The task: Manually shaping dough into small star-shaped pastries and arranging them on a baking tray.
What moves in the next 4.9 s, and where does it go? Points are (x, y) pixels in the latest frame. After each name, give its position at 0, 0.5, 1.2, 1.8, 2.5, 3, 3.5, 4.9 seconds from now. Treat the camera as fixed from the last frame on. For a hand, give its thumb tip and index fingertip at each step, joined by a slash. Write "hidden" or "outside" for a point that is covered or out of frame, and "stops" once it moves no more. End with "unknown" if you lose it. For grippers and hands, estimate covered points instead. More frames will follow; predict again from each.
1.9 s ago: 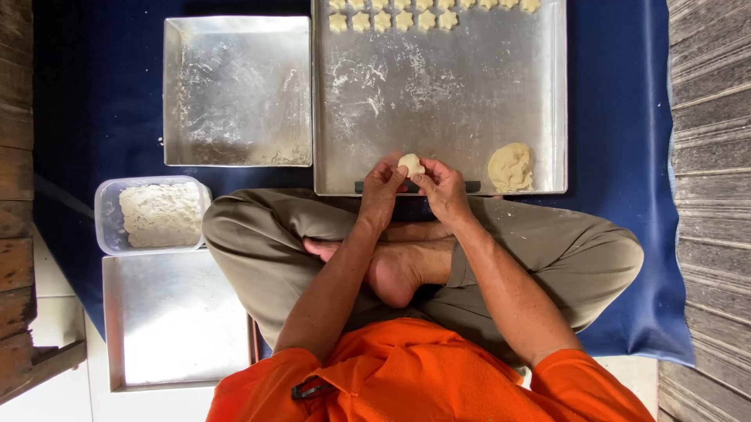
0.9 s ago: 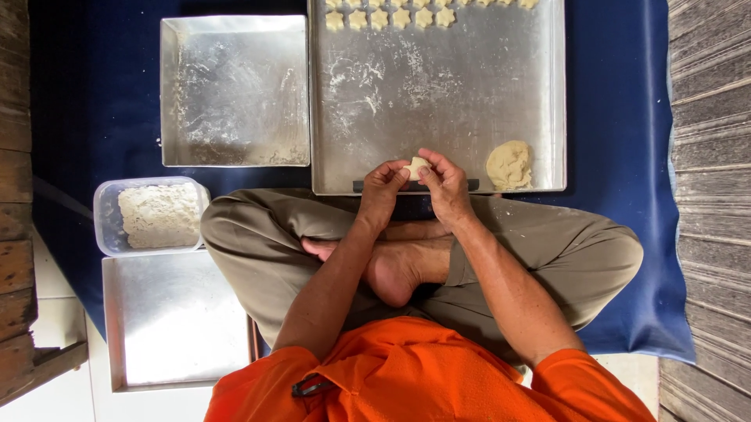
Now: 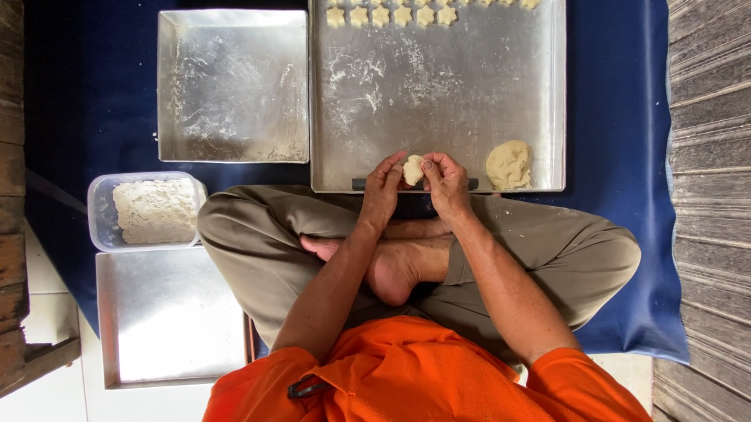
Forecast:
left hand: (399, 165)/(406, 154) (394, 158)/(408, 162) (398, 165)/(396, 155) (395, 160)/(405, 160) (402, 164)/(406, 168) (388, 161)/(406, 158) (399, 162)/(418, 139) (358, 186)/(396, 147)
right hand: (425, 161)/(424, 159) (410, 170)/(411, 157) (410, 172)/(412, 171) (425, 162)/(426, 153) (404, 178)/(410, 176) (409, 174)/(405, 163) (418, 172)/(434, 134) (390, 195)/(393, 144)

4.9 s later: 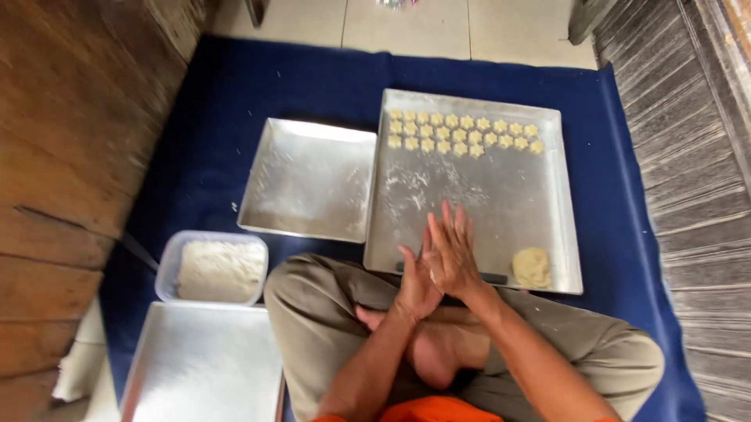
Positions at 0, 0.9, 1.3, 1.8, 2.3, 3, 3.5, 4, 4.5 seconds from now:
small piece of dough: hidden hidden hidden hidden hidden hidden (435, 259) (422, 265) (393, 258)
left hand: (397, 248)/(426, 227) (393, 252)/(432, 233) (402, 261)/(431, 223) (394, 257)/(425, 220) (395, 261)/(418, 231) (383, 263)/(399, 213) (438, 270)/(426, 234) (417, 265)/(415, 252) (394, 253)/(389, 247)
right hand: (425, 253)/(432, 214) (412, 267)/(429, 229) (417, 267)/(433, 227) (420, 290)/(437, 240) (403, 322)/(402, 259) (399, 334)/(395, 250) (470, 223)/(470, 202) (431, 257)/(432, 252) (434, 261)/(434, 252)

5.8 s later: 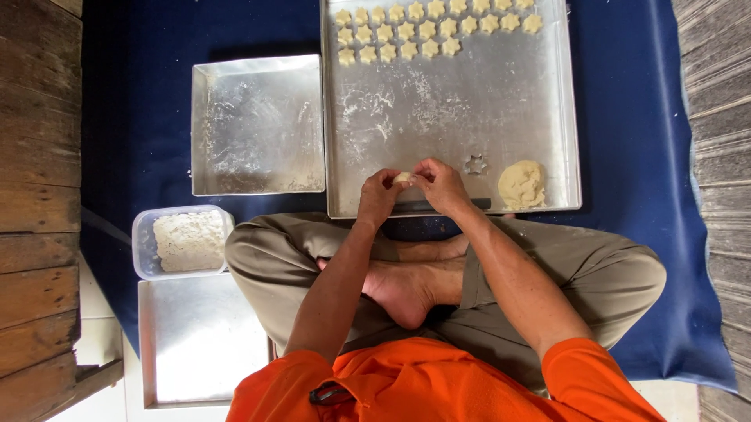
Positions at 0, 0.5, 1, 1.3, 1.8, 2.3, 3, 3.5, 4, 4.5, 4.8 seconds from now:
gray pipe rolling pin: (429, 205) (426, 210) (429, 203) (426, 196) (421, 182) (419, 177) (416, 190) (418, 193) (417, 182) (411, 168) (408, 162)
left hand: (407, 185)/(400, 176) (400, 187)/(395, 176) (389, 189)/(386, 183) (401, 192)/(387, 173) (404, 193)/(391, 161) (401, 194)/(390, 158) (385, 198)/(384, 186) (385, 207)/(383, 192) (393, 205)/(387, 171) (391, 203)/(385, 158) (390, 208)/(388, 151)
right hand: (414, 179)/(415, 173) (431, 206)/(426, 199) (429, 198)/(429, 190) (423, 195)/(425, 186) (425, 185)/(422, 168) (420, 165)/(421, 146) (416, 195)/(418, 181) (423, 201)/(419, 188) (419, 187)/(414, 181) (413, 158)/(417, 138) (411, 149)/(418, 126)

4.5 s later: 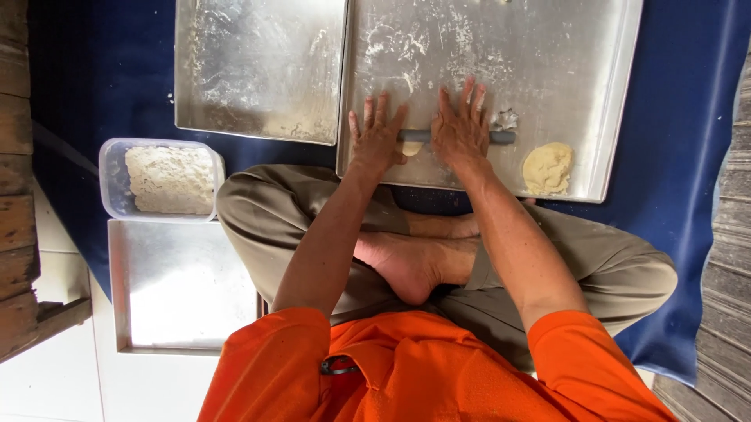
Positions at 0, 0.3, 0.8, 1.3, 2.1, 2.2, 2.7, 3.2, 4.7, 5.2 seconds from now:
gray pipe rolling pin: (440, 136) (440, 133) (440, 135) (438, 147) (440, 157) (439, 155) (438, 135) (440, 133) (449, 161) (459, 173)
left hand: (400, 161)/(401, 106) (398, 167)/(406, 98) (402, 166)/(407, 108) (402, 169)/(399, 120) (399, 162)/(392, 136) (395, 146)/(385, 121) (394, 103)/(380, 74) (395, 100)/(384, 69) (419, 154)/(408, 145) (417, 143)/(418, 145)
right hand: (437, 115)/(445, 90) (436, 103)/(448, 73) (426, 111)/(443, 87) (426, 131)/(443, 106) (426, 152)/(442, 126) (425, 148)/(440, 122) (430, 109)/(444, 82) (430, 102)/(444, 74) (441, 169)/(429, 153) (453, 184)/(441, 166)

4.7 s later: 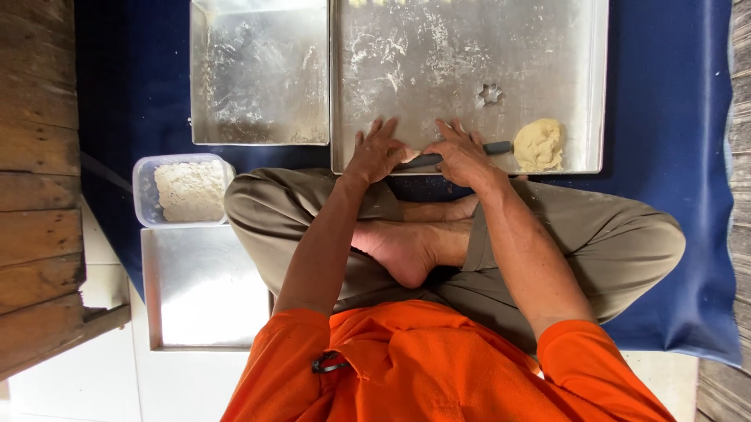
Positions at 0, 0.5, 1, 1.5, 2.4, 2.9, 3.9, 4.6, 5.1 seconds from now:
small piece of dough: (408, 155) (408, 155) (405, 161) (404, 141) stops
gray pipe rolling pin: (444, 156) (450, 162) (447, 108) (466, 84) (427, 144) (424, 134) (422, 126) (425, 144) (428, 148)
left hand: (413, 151)/(405, 146) (404, 138)/(410, 142) (402, 155)/(408, 147) (400, 159)/(407, 144) (387, 153)/(377, 125) (391, 125)/(381, 107) (390, 102)/(379, 76) (391, 131)/(381, 114) (396, 143)/(381, 122)
right hand: (437, 164)/(424, 150) (443, 172)/(433, 158) (439, 124)/(440, 111) (455, 103)/(462, 80) (423, 144)/(422, 127) (418, 119)/(424, 102) (420, 101)/(428, 74) (423, 131)/(433, 112) (426, 142)/(436, 118)

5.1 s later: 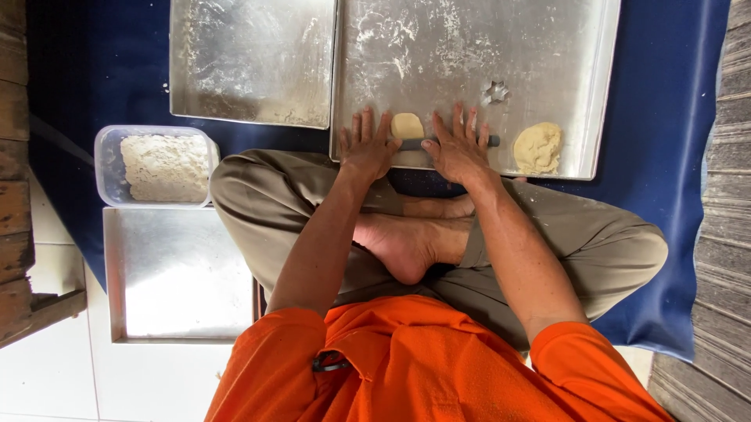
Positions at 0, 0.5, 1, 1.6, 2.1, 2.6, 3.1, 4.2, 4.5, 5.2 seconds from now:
small piece of dough: (407, 128) (407, 128) (407, 128) (407, 128) (407, 128) (407, 128) (406, 141) (434, 94) (409, 59) (409, 59)
gray pipe rolling pin: (429, 143) (428, 120) (427, 119) (431, 141) (429, 163) (435, 168) stops
metal star cookie cutter: (496, 91) (496, 91) (496, 91) (496, 91) (496, 91) (496, 91) (496, 91) (496, 91) (496, 91) (432, 56)
left hand: (398, 136)/(383, 111) (391, 90)/(379, 62) (392, 83)/(381, 58) (400, 126)/(387, 96) (399, 124)/(398, 116) (412, 129)/(411, 133) (402, 136)/(400, 129) (402, 103)/(405, 99) stops
right hand: (428, 137)/(438, 112) (433, 95)/(441, 72) (431, 87)/(441, 63) (435, 130)/(442, 110) (434, 153)/(437, 134) (429, 146)/(435, 116) (415, 134)/(417, 125) (444, 91)/(443, 88) (459, 69)/(459, 55) (429, 75)/(436, 48)

